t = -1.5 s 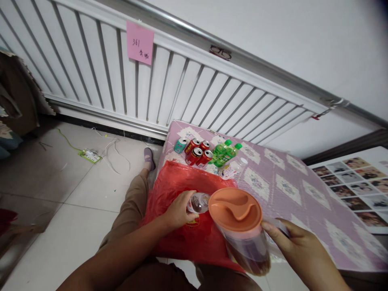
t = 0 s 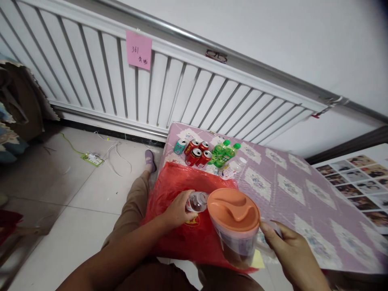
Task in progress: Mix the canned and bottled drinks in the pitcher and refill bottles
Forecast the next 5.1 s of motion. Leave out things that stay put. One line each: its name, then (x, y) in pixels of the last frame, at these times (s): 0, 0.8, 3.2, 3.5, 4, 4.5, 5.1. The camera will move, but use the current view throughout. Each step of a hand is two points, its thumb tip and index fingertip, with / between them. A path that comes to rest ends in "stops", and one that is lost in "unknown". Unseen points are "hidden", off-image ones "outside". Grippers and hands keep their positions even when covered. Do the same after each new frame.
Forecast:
clear pitcher with orange lid: (235, 226) (263, 209) (225, 179) stops
white bottle cap: hidden hidden hidden (245, 214) (233, 215) (209, 200) (206, 200)
right hand: (256, 221)/(263, 234) (308, 218)/(303, 235) unknown

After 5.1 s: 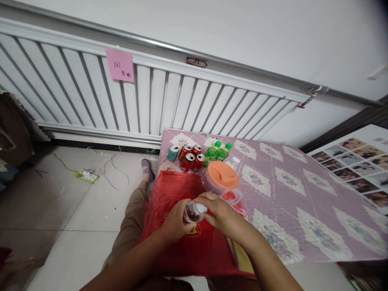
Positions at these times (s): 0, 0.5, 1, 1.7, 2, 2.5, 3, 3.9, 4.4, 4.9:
folded yellow cloth: (242, 257) (242, 257) (242, 257) (242, 257) (242, 257) (242, 257) (242, 257) (246, 241) (263, 238) (205, 216)
right hand: (203, 212)/(190, 204) (201, 213)/(193, 208) (194, 211)/(200, 203) (195, 211)/(200, 196) (198, 212)/(197, 199) (192, 218)/(196, 200) (189, 222)/(197, 198) (241, 241)/(252, 231) (262, 247)/(260, 231) (208, 227)/(198, 205)

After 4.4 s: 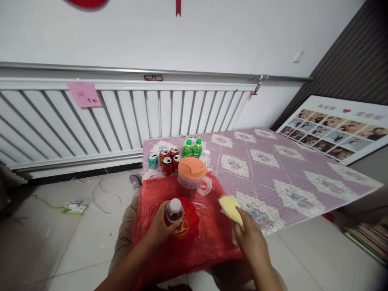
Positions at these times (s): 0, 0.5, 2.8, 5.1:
folded yellow cloth: (231, 211) (165, 203) (184, 220) (184, 219)
right hand: (236, 220)/(233, 207) (181, 215)/(168, 198) (183, 218)/(185, 205) (184, 225)/(187, 208)

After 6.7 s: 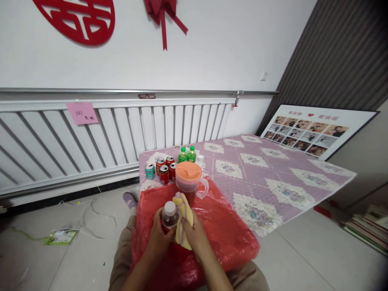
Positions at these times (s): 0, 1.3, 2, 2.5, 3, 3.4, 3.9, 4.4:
clear plastic bottle with pale label: (170, 218) (169, 218) (168, 218) (170, 217) (168, 217) (169, 220) (165, 219) (161, 219)
folded yellow cloth: (184, 218) (184, 221) (184, 223) (185, 225) (181, 220) (185, 225) (160, 210) (171, 222)
right hand: (184, 217)/(182, 203) (184, 220)/(185, 206) (181, 221)/(183, 210) (183, 223)/(183, 213) (180, 224)/(185, 207) (182, 222)/(184, 210) (173, 224)/(163, 205) (177, 237)/(176, 218)

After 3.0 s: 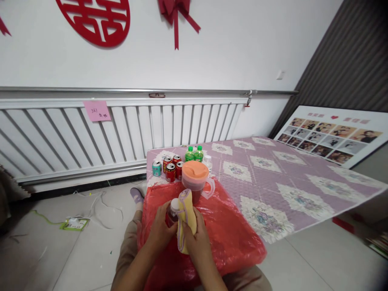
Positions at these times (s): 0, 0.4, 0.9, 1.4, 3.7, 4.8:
clear plastic bottle with pale label: (173, 213) (174, 216) (170, 215) (166, 215) hidden (171, 201)
white bottle cap: (175, 204) (176, 205) hidden hidden hidden (160, 186)
folded yellow cloth: (186, 217) (190, 222) (166, 206) (176, 218) (189, 220) (192, 247)
right hand: (185, 221)/(190, 206) (187, 220)/(189, 209) (178, 221)/(169, 201) (181, 233)/(181, 215) (187, 223)/(193, 208) (196, 232)/(186, 232)

